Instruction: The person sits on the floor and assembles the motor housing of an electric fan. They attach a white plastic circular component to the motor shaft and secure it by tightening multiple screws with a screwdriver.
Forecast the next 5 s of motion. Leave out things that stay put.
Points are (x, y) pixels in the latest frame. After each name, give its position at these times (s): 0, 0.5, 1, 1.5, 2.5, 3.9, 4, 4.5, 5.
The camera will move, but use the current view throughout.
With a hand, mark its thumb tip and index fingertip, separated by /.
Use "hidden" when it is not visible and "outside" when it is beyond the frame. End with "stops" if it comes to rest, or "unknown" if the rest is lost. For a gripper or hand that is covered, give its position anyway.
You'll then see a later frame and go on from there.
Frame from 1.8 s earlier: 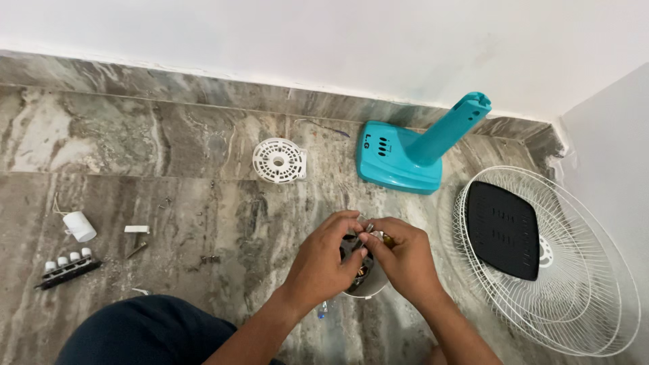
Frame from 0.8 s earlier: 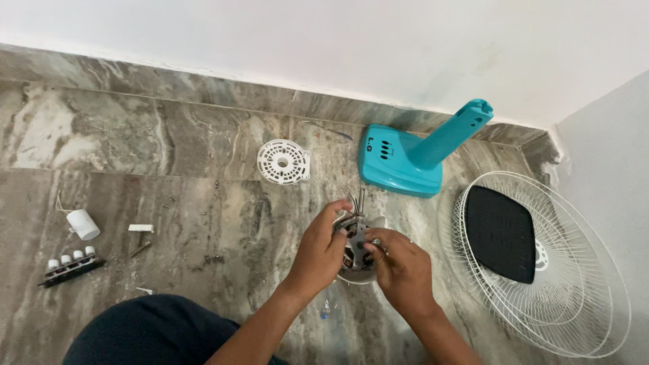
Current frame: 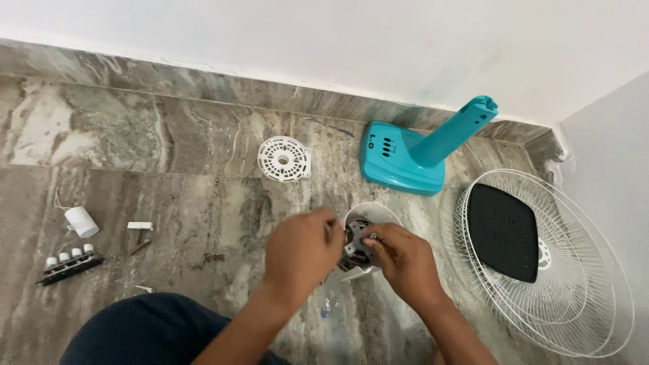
white round slotted motor cover: (284, 159) (284, 161) (282, 168) (333, 208) (384, 239) (395, 271) (390, 281) (395, 287) (387, 253)
fan motor in white housing: (361, 241) (356, 245) (362, 244) (356, 240) hidden (371, 236) (372, 233) (366, 246) (375, 254)
yellow-handled screwdriver: (378, 240) (382, 244) (385, 241) (382, 233) (427, 307) hidden hidden hidden (467, 306)
left hand: (339, 224)/(332, 232) (282, 177)/(249, 164) (259, 172)/(253, 165) (304, 222)/(304, 205) (356, 268)/(359, 243) (379, 274)/(353, 203) (379, 272)/(357, 204) (362, 281)/(373, 229) (355, 240)/(360, 236)
right hand: (366, 244)/(368, 234) (365, 246)/(366, 238) (366, 239)/(370, 231) (361, 234)/(364, 228) (383, 251)/(382, 231) (407, 243)/(396, 225) (390, 251)/(379, 234) (380, 251)/(376, 235) (414, 243)/(424, 239)

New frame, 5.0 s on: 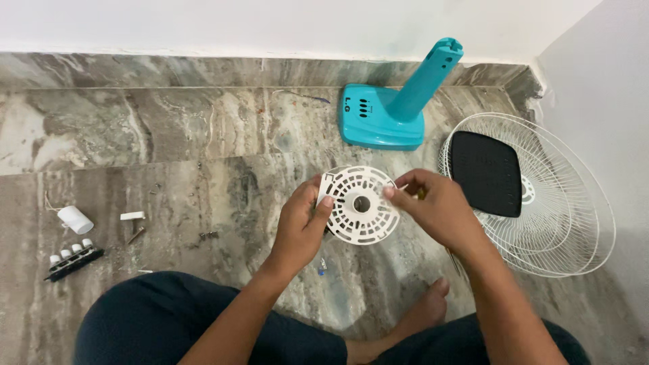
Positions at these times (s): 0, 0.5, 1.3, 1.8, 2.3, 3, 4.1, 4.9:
white round slotted motor cover: (360, 205) (353, 227) (349, 213) (345, 212) (350, 207) (350, 212) (353, 204) (353, 206)
fan motor in white housing: (350, 208) (347, 188) (353, 189) (353, 189) (353, 189) (351, 208) (352, 213) (349, 215)
yellow-handled screwdriver: (442, 243) (429, 257) (406, 235) hidden hidden (418, 256) (415, 248) (407, 240)
left hand: (330, 198)/(335, 194) (310, 195)/(326, 169) (346, 230)/(344, 182) (347, 226)/(337, 180) (355, 204)/(349, 160) (353, 223)/(335, 163) (358, 213)/(343, 170) (358, 213)/(355, 186)
right hand: (388, 193)/(398, 189) (367, 204)/(357, 199) (359, 188)/(365, 186) (349, 233)/(357, 207) (353, 213)/(365, 203) (354, 215)/(370, 181) (353, 205)/(369, 178) (353, 200)/(367, 176)

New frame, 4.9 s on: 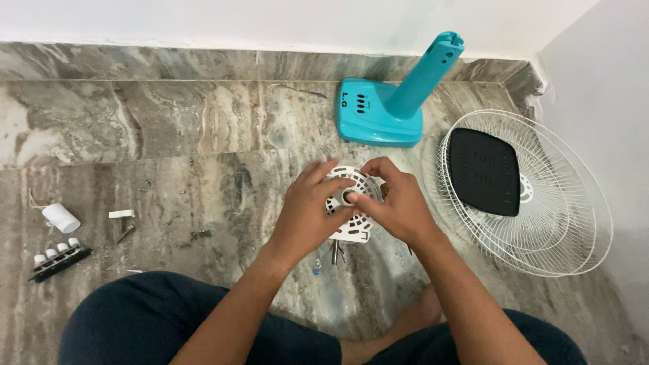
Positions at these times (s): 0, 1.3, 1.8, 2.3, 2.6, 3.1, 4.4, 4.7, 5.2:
yellow-handled screwdriver: (404, 238) (393, 237) (390, 235) (395, 238) (419, 263) (402, 282) (376, 289) (393, 280) (395, 271)
left hand: (354, 211)/(352, 183) (357, 207)/(341, 169) (355, 205)/(338, 173) (352, 199)/(355, 188) (343, 184)/(346, 178) (346, 186)/(350, 177) (343, 181)/(345, 176) stops
right hand: (349, 197)/(363, 172) (353, 198)/(356, 175) (351, 195)/(353, 172) (348, 202)/(354, 170) (382, 201)/(380, 207) (369, 229)/(364, 217) (353, 228)/(358, 217) (362, 220)/(358, 221) (368, 209)/(361, 222)

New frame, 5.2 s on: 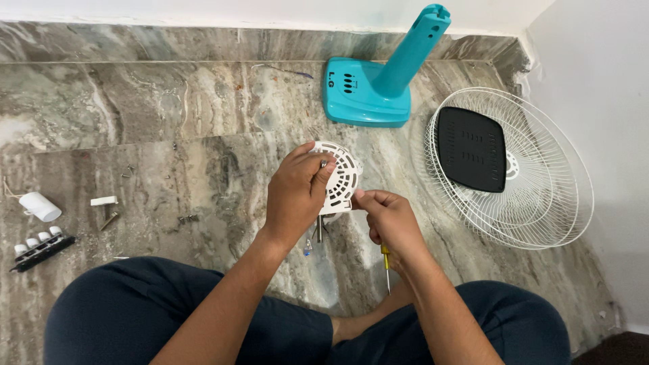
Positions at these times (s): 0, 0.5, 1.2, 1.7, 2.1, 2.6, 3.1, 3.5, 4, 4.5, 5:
white round slotted motor cover: (333, 177) (328, 175) (336, 183) (336, 188) (336, 191) (336, 191) (336, 191) (337, 190) (336, 187) stops
yellow-handled screwdriver: (385, 253) (380, 259) (380, 245) (369, 245) (361, 242) (362, 240) (365, 237) (367, 234) (368, 234) (364, 236) (399, 241)
left hand: (331, 164)/(332, 161) (327, 159)/(326, 159) (346, 184)/(335, 143) (349, 193)/(326, 141) (351, 191)/(327, 141) (348, 188)/(324, 143) (350, 187)/(326, 147) (352, 196)/(328, 157) (351, 192)/(323, 153) (318, 181)/(304, 151) (316, 174)/(300, 157)
right hand: (358, 192)/(350, 205) (348, 194)/(347, 214) (354, 179)/(358, 167) (353, 174)/(354, 169) (351, 168)/(355, 176) (351, 168)/(357, 178) (353, 169)/(350, 173) (354, 174)/(349, 172) (353, 172)/(347, 169) (354, 170)/(352, 167) (350, 194)/(355, 184)

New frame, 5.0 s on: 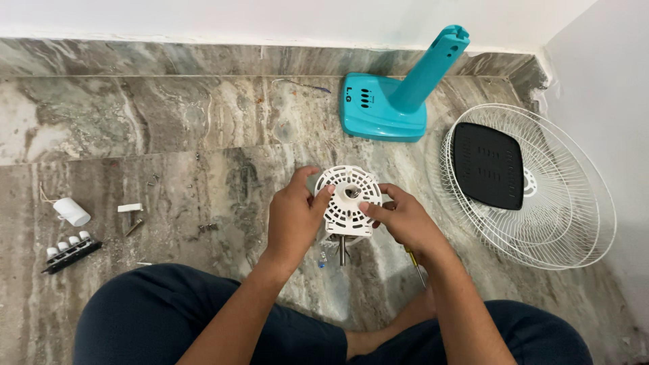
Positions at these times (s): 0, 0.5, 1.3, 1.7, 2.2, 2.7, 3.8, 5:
white round slotted motor cover: (348, 199) (351, 190) (348, 184) (345, 185) (345, 185) (350, 178) (354, 172) (348, 171)
fan motor in white housing: (346, 217) (350, 207) (348, 199) (346, 201) (345, 200) (347, 196) (347, 191) (345, 190)
yellow-handled screwdriver: (412, 257) (400, 254) (355, 271) (349, 242) (352, 257) (355, 271) (358, 267) (379, 258)
left hand: (332, 188)/(317, 170) (344, 216)/(319, 167) (340, 212)/(315, 187) (335, 214)/(312, 187) (333, 216)/(312, 187) (330, 205)/(315, 178) (326, 205)/(323, 184) (335, 209)/(326, 167)
right hand: (364, 208)/(369, 198) (370, 192)/(370, 178) (356, 213)/(372, 192) (355, 214)/(368, 190) (353, 217)/(366, 190) (360, 215)/(375, 188) (347, 204)/(365, 194) (343, 199)/(355, 201)

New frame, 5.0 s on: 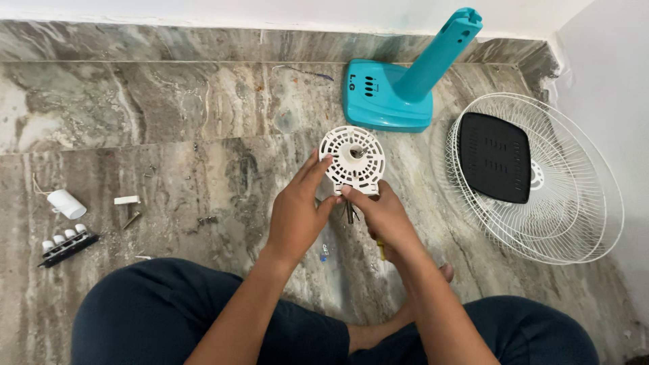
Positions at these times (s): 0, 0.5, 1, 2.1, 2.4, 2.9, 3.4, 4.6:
white round slotted motor cover: (352, 159) (352, 160) (350, 168) (350, 180) (350, 177) (351, 177) (352, 185) (335, 187)
fan motor in white housing: (349, 179) (349, 181) (347, 186) (344, 196) (346, 193) (349, 190) (351, 195) (330, 202)
yellow-handled screwdriver: (382, 249) (402, 244) (401, 242) (402, 222) (405, 231) (415, 198) (401, 193) (384, 196)
left hand: (338, 200)/(329, 155) (346, 201)/(329, 158) (329, 172)/(319, 150) (336, 184)/(331, 159) (346, 188)/(336, 150) (348, 187)/(353, 154) (364, 185)/(360, 177) (335, 170)/(338, 166)
right hand: (347, 189)/(358, 191) (372, 189)/(377, 171) (374, 185)/(377, 167) (415, 164)/(423, 149) (399, 174)/(400, 157) (425, 178)/(439, 146) (406, 179)/(419, 144) (358, 196)/(360, 181)

